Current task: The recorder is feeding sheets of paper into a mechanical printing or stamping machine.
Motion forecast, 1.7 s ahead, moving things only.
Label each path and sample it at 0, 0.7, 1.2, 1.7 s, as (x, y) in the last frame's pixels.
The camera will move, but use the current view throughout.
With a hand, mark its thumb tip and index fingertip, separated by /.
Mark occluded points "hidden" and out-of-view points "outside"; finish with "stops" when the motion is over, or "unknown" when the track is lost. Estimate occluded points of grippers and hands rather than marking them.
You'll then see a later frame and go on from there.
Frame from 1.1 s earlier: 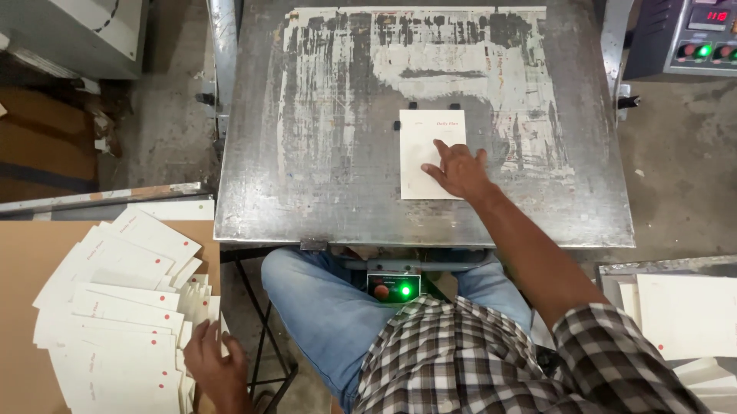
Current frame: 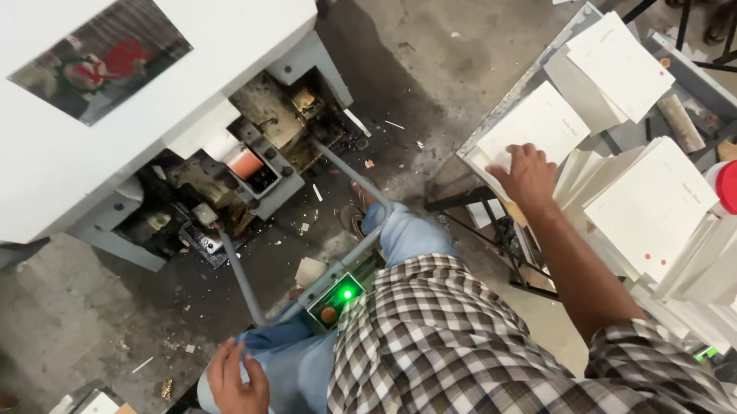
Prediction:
white paper sheet with red print: hidden hidden (192, 162) (251, 206)
white paper sheet with red print: (534, 131) (532, 131) (553, 91) (331, 122)
left hand: (245, 356)/(239, 344) (252, 345)/(246, 332) (251, 216)/(242, 209) (261, 253)/(262, 242)
right hand: (486, 168)/(504, 152) (510, 175)/(510, 154) (550, 123)/(545, 121) (384, 155)/(369, 139)

